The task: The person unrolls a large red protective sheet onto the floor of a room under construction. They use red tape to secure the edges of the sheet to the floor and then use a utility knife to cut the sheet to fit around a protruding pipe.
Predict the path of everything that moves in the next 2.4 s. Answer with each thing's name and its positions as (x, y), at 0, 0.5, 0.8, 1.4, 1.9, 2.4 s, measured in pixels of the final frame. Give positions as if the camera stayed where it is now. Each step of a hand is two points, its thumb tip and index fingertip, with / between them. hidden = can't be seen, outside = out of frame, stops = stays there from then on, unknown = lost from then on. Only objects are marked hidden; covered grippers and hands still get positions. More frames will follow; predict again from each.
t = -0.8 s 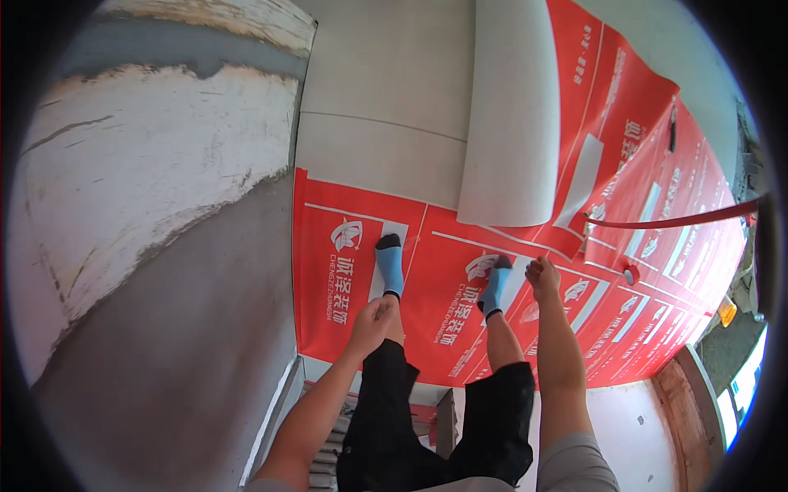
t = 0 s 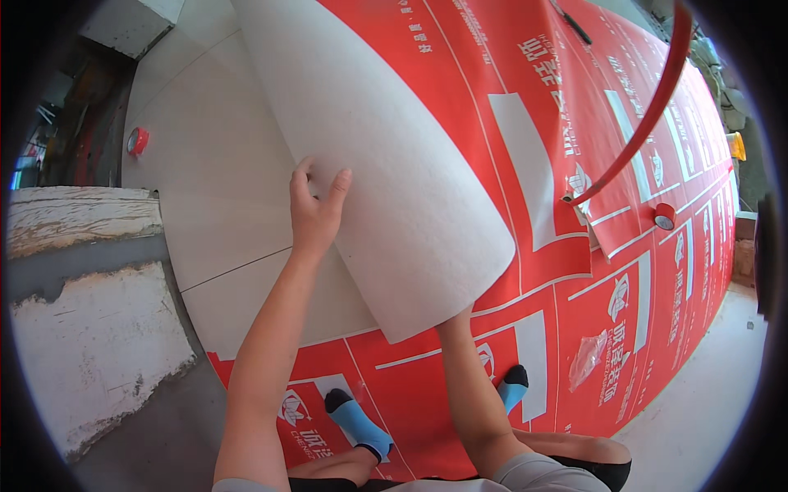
roll of red protective sheet with white backing: (376, 166) (357, 167) (342, 163) (309, 163) (290, 190) (279, 199)
left hand: (347, 174)/(313, 161) (309, 198)/(282, 185) (264, 209)/(254, 206) (280, 200)/(309, 190) (277, 254)/(299, 241) (226, 261)/(255, 248)
right hand: (455, 263)/(451, 249) (367, 316)/(374, 286) (495, 249)/(491, 247) (321, 217)/(354, 168) (310, 273)/(343, 201) (441, 231)/(449, 221)

